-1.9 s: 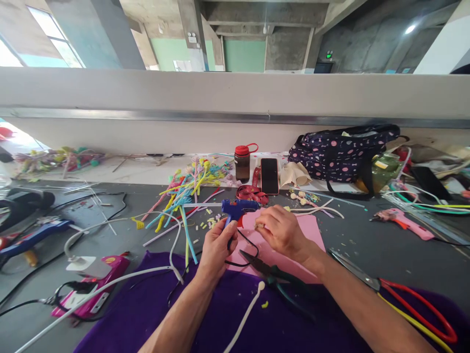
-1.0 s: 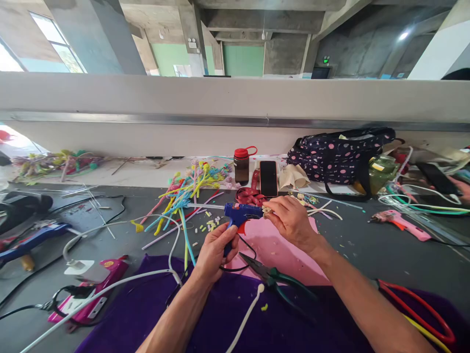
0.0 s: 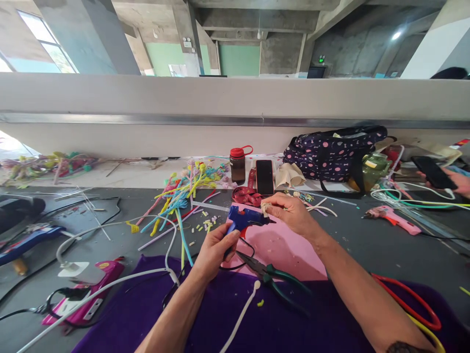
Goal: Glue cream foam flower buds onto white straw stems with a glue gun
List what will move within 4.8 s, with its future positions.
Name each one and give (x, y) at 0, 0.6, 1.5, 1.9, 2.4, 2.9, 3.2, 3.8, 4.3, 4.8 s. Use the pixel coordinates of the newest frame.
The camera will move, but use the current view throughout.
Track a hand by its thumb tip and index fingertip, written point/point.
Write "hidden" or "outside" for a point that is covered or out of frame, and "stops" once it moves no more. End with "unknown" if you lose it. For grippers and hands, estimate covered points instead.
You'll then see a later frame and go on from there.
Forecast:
blue hot glue gun: (243, 218) (228, 210) (230, 207) (256, 217) (253, 214) (271, 212) (278, 225) (276, 232) (276, 233) (272, 240)
small cream foam flower clump: (265, 208) (267, 218) (294, 230) (297, 231) (300, 233) stops
left hand: (240, 231)/(238, 235) (231, 226)/(228, 222) (229, 227)/(231, 215) (242, 239)/(246, 222) (240, 237)/(243, 219) (261, 236)/(263, 214) (273, 246)/(276, 227) (276, 251)/(276, 236) (281, 245)/(281, 244) (275, 242)/(278, 247)
right hand: (267, 209)/(261, 206) (268, 218)/(265, 219) (296, 231)/(292, 232) (286, 235)/(280, 228) (279, 237)/(277, 232) (329, 209)/(326, 206) (334, 216)/(335, 206) (300, 230)/(294, 228) (299, 227)/(292, 226) (288, 252)/(278, 241)

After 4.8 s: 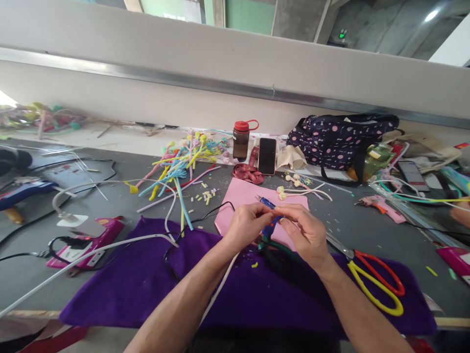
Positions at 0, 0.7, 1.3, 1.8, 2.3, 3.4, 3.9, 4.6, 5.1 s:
blue hot glue gun: (270, 212) (270, 214) (264, 210) (289, 195) (291, 197) (283, 214) (284, 218) (282, 217) (278, 219)
white stem with cream bud: (220, 287) (220, 287) (220, 287) (209, 304) (216, 284) (229, 238) (225, 243) (227, 254) (229, 257)
left hand: (273, 215)/(274, 220) (240, 244)/(244, 238) (275, 246)/(274, 232) (237, 261)/(226, 264) (237, 246)/(234, 253) (243, 220)/(251, 229) (244, 219)/(241, 234) (245, 219)/(245, 231) (242, 216)/(247, 225)
right hand: (286, 222)/(278, 212) (273, 225)/(279, 243) (276, 218)/(275, 225) (292, 217)/(287, 211) (292, 221)/(289, 214) (286, 223)/(274, 225) (284, 231)/(272, 235) (282, 228)/(270, 231) (278, 230)/(272, 241)

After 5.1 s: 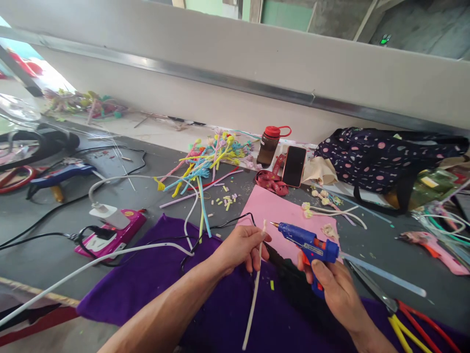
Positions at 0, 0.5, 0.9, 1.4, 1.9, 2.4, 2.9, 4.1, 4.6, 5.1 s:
blue hot glue gun: (311, 245) (310, 244) (310, 243) (311, 244) (314, 243) (296, 222) (286, 225) stops
white stem with cream bud: (256, 284) (256, 282) (256, 281) (255, 281) (255, 281) (256, 285) (252, 279) (233, 275) (258, 299) (263, 309)
left hand: (269, 232)/(272, 242) (270, 234)/(272, 243) (270, 234)/(272, 243) (269, 233)/(272, 243) (268, 232)/(272, 242) (271, 235)/(277, 248) (267, 233)/(277, 244) (250, 221)/(268, 231) (274, 240)/(277, 249) (281, 250)/(277, 259)
right hand: (313, 260)/(302, 269) (311, 259)/(305, 275) (310, 260)/(306, 275) (312, 259)/(307, 277) (318, 256)/(300, 263) (300, 226)/(297, 233) (297, 225)/(293, 223) (244, 194)/(245, 195) (285, 248)/(285, 239) (282, 251)/(283, 249)

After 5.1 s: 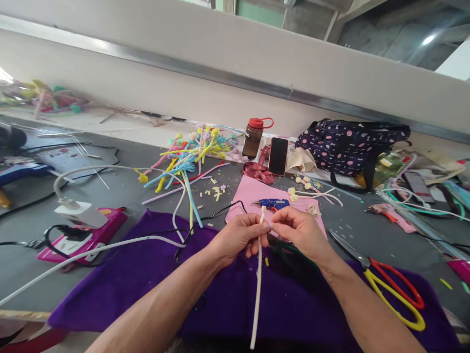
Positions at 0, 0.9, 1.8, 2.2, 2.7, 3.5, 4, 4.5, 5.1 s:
right hand: (273, 227)/(274, 226) (269, 224)/(269, 224) (276, 231)/(271, 235) (273, 231)/(272, 235) (271, 229)/(273, 231) (274, 228)/(274, 232) (275, 225)/(272, 229) stops

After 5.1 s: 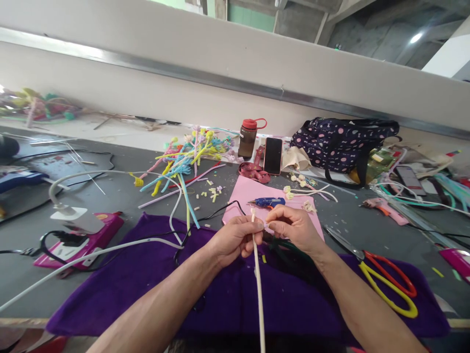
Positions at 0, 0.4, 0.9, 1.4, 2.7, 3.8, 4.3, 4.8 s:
white stem with cream bud: (258, 278) (255, 278) (227, 286) (223, 288) (222, 287) (222, 287) (223, 286) (261, 266)
small pale pink petal piece: (269, 229) (270, 230) (274, 225) (269, 229) (268, 228) (269, 235) (269, 232) (249, 209)
left hand: (264, 225)/(261, 235) (265, 223)/(267, 234) (270, 242)/(276, 261) (269, 244)/(275, 264) (267, 241)/(273, 262) (269, 249)/(275, 274) (269, 244)/(276, 269) (261, 217)/(274, 216)
right hand: (269, 225)/(269, 225) (272, 223)/(272, 226) (276, 222)/(275, 226) (274, 226)/(273, 230) (276, 224)/(270, 228) (272, 243)/(263, 234) (274, 246)/(262, 224) (264, 231)/(263, 237)

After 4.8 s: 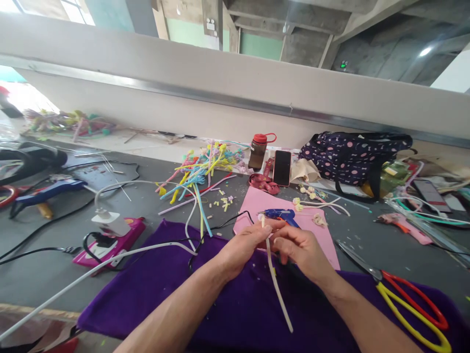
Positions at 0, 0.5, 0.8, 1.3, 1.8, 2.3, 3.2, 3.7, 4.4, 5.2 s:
white stem with cream bud: (273, 275) (291, 273) (288, 278) (287, 279) (284, 274) (275, 277) (229, 288) (227, 289) (229, 289) (244, 283)
small pale pink petal piece: (261, 218) (269, 215) (263, 221) (264, 223) (267, 219) (267, 218) (284, 243) (284, 245) (285, 241) (274, 227)
left hand: (273, 226)/(286, 226) (262, 218)/(268, 216) (263, 220)/(266, 218) (265, 223)/(267, 225) (262, 217)/(267, 216) (273, 228)/(269, 237) (282, 255)/(278, 257) (284, 255)/(279, 256) (283, 254)/(279, 256) (273, 240)/(271, 249)
right hand: (275, 240)/(275, 246) (276, 237)/(278, 245) (271, 243)/(275, 251) (272, 245)/(275, 252) (274, 241)/(276, 249) (269, 240)/(271, 249) (287, 252)/(280, 240) (286, 253)/(279, 245) (289, 251)/(280, 225) (249, 200)/(248, 200)

